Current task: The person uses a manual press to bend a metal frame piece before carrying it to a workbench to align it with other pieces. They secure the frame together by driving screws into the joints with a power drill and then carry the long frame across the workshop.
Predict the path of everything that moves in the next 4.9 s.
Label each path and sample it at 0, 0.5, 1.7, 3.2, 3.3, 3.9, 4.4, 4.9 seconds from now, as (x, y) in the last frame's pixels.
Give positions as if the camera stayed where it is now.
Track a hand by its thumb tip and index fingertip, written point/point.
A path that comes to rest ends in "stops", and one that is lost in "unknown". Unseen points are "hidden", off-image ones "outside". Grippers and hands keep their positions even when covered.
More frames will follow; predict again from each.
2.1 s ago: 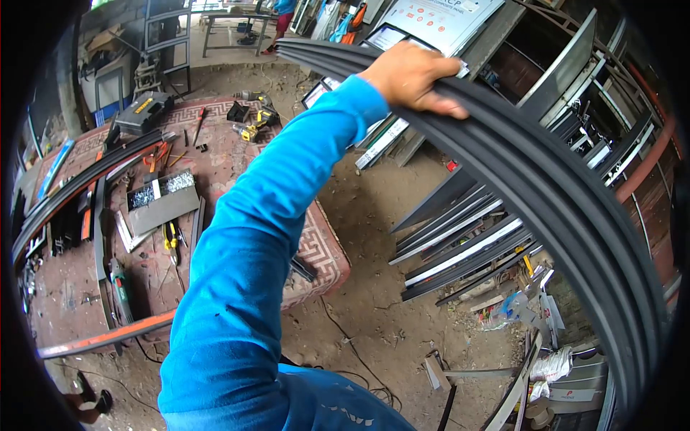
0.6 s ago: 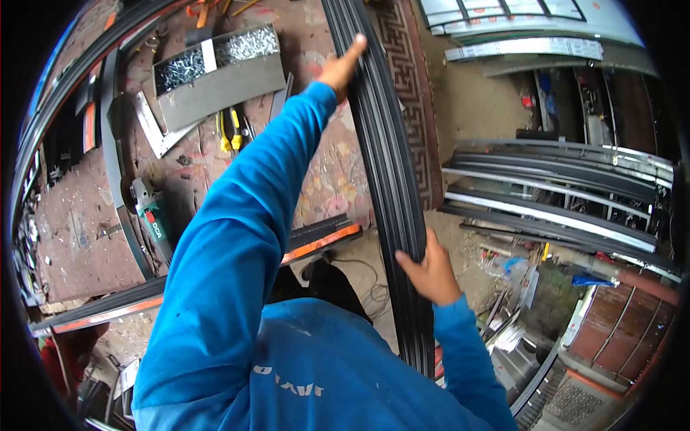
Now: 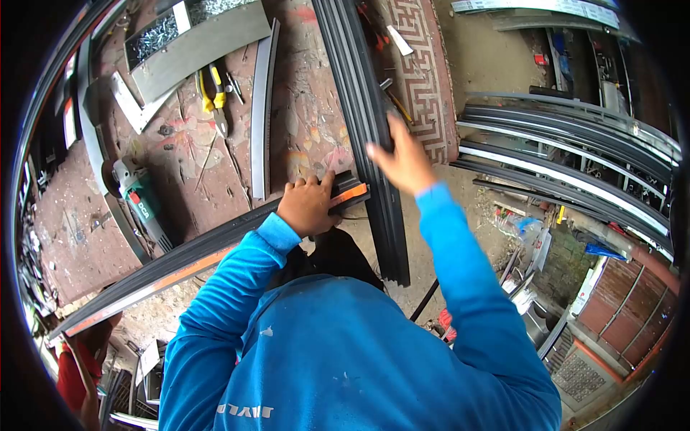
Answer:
black grooved metal rail: (350, 70) (362, 122) (335, 192) (336, 201) (336, 203) (333, 210) (341, 227) (324, 188)
metal rail with orange tape: (183, 264) (213, 305) (233, 329) (238, 328) (238, 328) (231, 332) (240, 334) (236, 342)
left hand: (339, 221)/(328, 172) (352, 277)/(349, 239) (358, 305)/(346, 283) (322, 308)/(323, 291) (321, 310)/(323, 292) (316, 313)/(316, 293) (330, 314)/(318, 287) (357, 229)/(342, 231)
right hand: (372, 147)/(389, 118) (406, 251)/(399, 235) (359, 262)/(356, 249) (353, 262)/(349, 253) (352, 266)/(350, 254) (357, 286)/(345, 260) (359, 302)/(348, 275) (356, 298)/(350, 270)

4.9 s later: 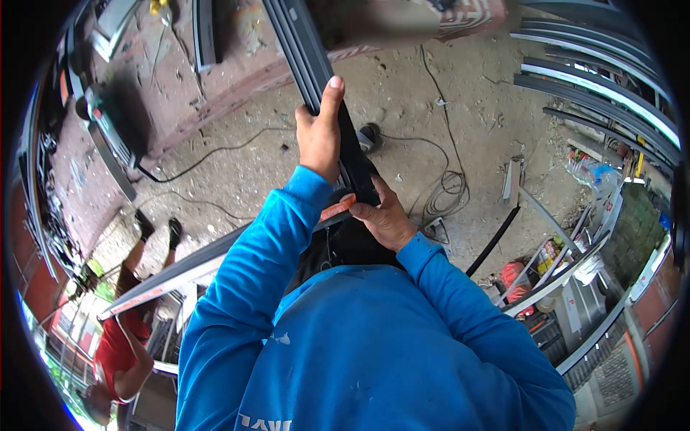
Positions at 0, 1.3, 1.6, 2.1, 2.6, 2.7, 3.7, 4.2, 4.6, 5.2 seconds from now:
black grooved metal rail: (300, 48) outside outside outside hidden hidden hidden hidden hidden hidden
metal rail with orange tape: (194, 269) (180, 275) (198, 265) (184, 278) (206, 265) stops
yellow and black cordless drill: hidden hidden hidden hidden hidden hidden hidden (615, 43) (579, 199) (412, 300)
small metal screw: hidden hidden hidden hidden hidden hidden hidden (456, 64) (482, 223) (384, 263)
left hand: (338, 82)/(332, 104) (370, 66)/(338, 85) (371, 71)/(334, 87) (321, 25)/(273, 49) unknown
right hand: (351, 209)/(355, 169) (452, 112)/(450, 104) (481, 39)/(478, 25) unknown

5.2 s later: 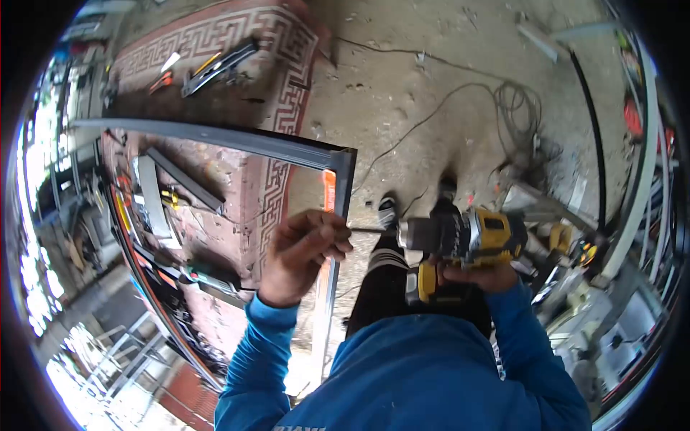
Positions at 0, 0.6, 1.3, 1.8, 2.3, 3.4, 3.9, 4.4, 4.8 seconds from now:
black grooved metal rail: (216, 136) (211, 132) (208, 105) hidden hidden (264, 96) (257, 97) (266, 94) (272, 93)
metal rail with orange tape: (328, 280) (369, 230) (377, 189) (356, 195) (359, 183) (369, 160) (353, 169) (357, 165) (356, 163)
yellow and black cordless drill: (466, 242) (466, 235) (453, 224) (453, 215) (451, 202) hidden hidden hidden hidden
small metal screw: (349, 230) (372, 190) (353, 176) (357, 164) (357, 138) hidden hidden hidden hidden
left hand: (324, 230)/(339, 220) (358, 179)/(331, 139) (369, 138)/(340, 93) (313, 131)/(347, 112) (325, 103)/(350, 86) (369, 125)/(341, 91) (321, 117)/(331, 90) (323, 107)/(337, 89) (324, 106)/(338, 90)
right hand: (450, 279)/(439, 250) (460, 243)/(443, 232) (459, 223)/(435, 221) (442, 226)/(434, 212) (450, 206)/(435, 200) unknown

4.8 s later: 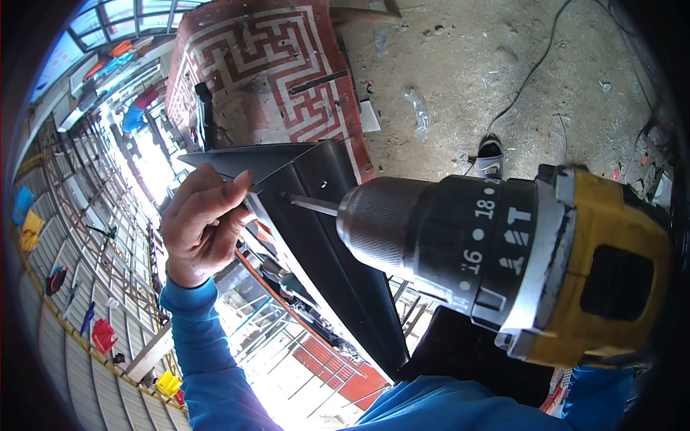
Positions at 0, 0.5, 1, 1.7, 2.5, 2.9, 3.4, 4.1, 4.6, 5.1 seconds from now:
black grooved metal rail: (237, 162) (248, 165) (249, 163) (248, 162) (241, 163) (219, 180) (219, 180) (219, 180) (261, 149) (262, 148)
metal rail with orange tape: (340, 280) (339, 269) (340, 267) (340, 274) (337, 270) (341, 266) (341, 266) (341, 266) (332, 263) (324, 259)
yellow and black cordless drill: hidden (521, 292) (520, 289) (506, 292) (519, 399) (611, 297) (605, 330) (591, 328) (558, 250) (532, 223)
small metal screw: hidden (299, 193) (291, 194) (281, 194) (266, 196) hidden hidden hidden (264, 187) (265, 188)
small metal screw: hidden hidden hidden hidden hidden hidden (458, 270) (388, 276) (316, 182) (310, 180)
left hand: (253, 204)/(247, 176) (216, 134)/(230, 162) (215, 138)/(225, 168) (213, 136)/(232, 164) (206, 138)/(225, 155) (428, 347)/(451, 326) (429, 269)/(457, 257) (385, 287)/(398, 242) (216, 139)/(254, 140) (228, 149)/(246, 139)

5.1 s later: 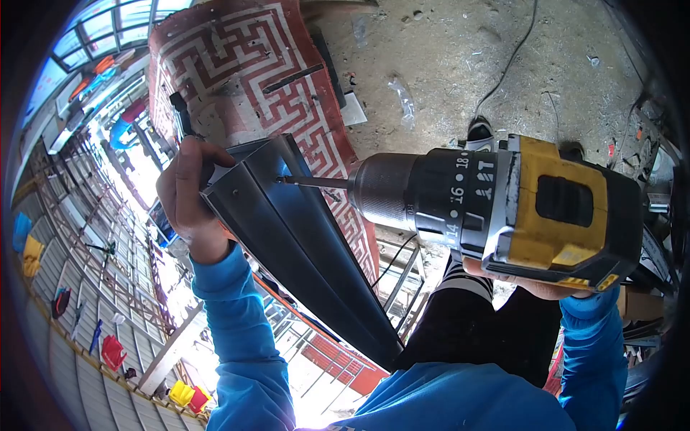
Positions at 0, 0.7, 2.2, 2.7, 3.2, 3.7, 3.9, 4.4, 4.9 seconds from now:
black grooved metal rail: (239, 151) (241, 151) (192, 167) (192, 167) (192, 167) (182, 190) (180, 190) (171, 203) (155, 227)
metal rail with orange tape: (307, 259) (314, 259) (367, 377) (367, 377) (367, 377) (367, 381) (359, 387) outside outside
yellow and black cordless drill: (512, 210) (499, 213) outside (145, 218) (163, 118) (156, 119) stops
left hand: (193, 158)/(213, 146) (193, 158)/(206, 138) outside (258, 355)/(251, 341) (340, 336)/(409, 324) (300, 271)/(369, 295) (300, 278)/(358, 298) (369, 364)/(404, 362) outside
right hand: (486, 280)/(480, 224) (485, 268)/(477, 224) outside (151, 203)/(131, 197) (178, 106)/(171, 101) (192, 185)/(199, 163) (189, 191)/(192, 167) (189, 194)/(185, 174) (187, 214)/(190, 189)

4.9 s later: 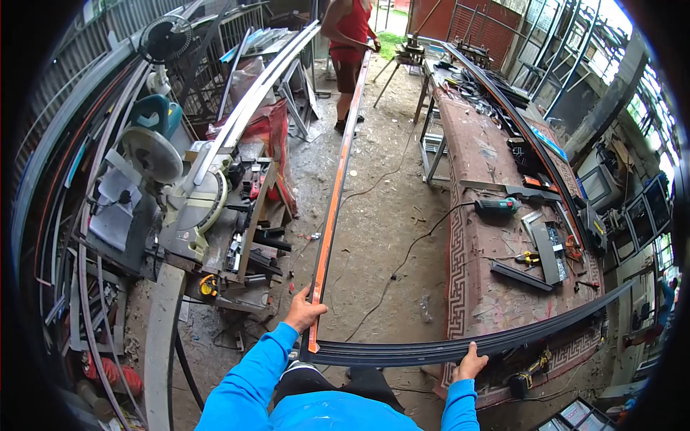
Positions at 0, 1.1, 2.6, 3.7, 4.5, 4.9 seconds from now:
black grooved metal rail: (507, 340) (479, 345) (392, 359) (461, 271) stops
metal rail with orange tape: (337, 194) (274, 167) (208, 162) (235, 126) stops
yellow and black cordless drill: (530, 373) (530, 373) (530, 373) (530, 373) (543, 370) (588, 377)
left hand: (327, 309)/(321, 288) (253, 274)/(253, 255) (171, 267)/(170, 251) (501, 396)/(505, 383) (539, 382)/(534, 376) (578, 364)/(574, 361)
right hand: (475, 342)/(479, 345) (423, 339)/(427, 347) (281, 349)/(285, 346) outside (545, 414)/(544, 410) (586, 377)/(580, 376)

